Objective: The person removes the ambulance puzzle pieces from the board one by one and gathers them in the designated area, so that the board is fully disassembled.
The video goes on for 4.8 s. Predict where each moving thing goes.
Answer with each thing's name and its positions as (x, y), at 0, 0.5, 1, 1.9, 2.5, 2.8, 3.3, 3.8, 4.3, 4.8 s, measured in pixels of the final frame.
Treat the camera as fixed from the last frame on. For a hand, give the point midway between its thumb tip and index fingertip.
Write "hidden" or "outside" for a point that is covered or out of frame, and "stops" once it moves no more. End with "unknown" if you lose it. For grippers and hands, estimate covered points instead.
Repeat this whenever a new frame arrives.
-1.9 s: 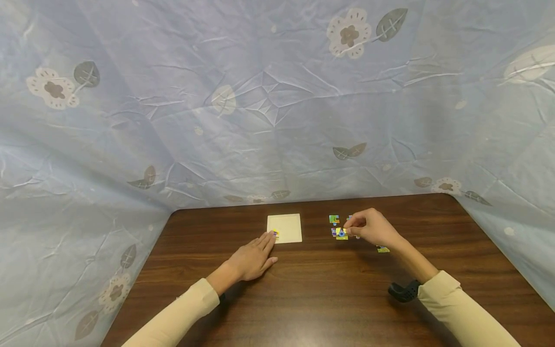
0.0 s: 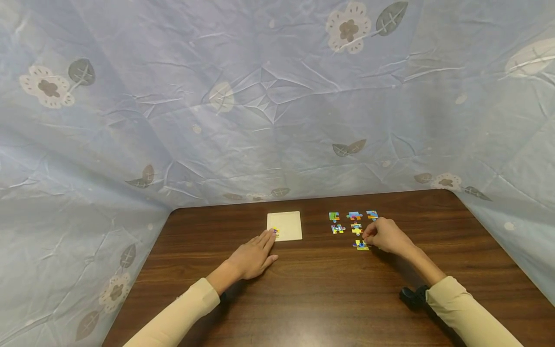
right hand: (363, 241) (362, 234) (343, 212) (278, 223) (272, 229) stops

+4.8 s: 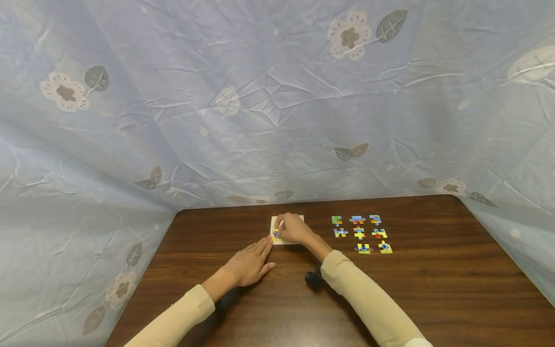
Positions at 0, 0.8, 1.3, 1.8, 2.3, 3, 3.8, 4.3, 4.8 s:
yellow and purple jigsaw corner piece: (277, 234) (277, 235) (277, 230) (290, 226) (309, 227) (330, 236) (343, 243) stops
right hand: (278, 231) (279, 233) (279, 227) (291, 222) (310, 223) (332, 232) (346, 239) (346, 241) (343, 244)

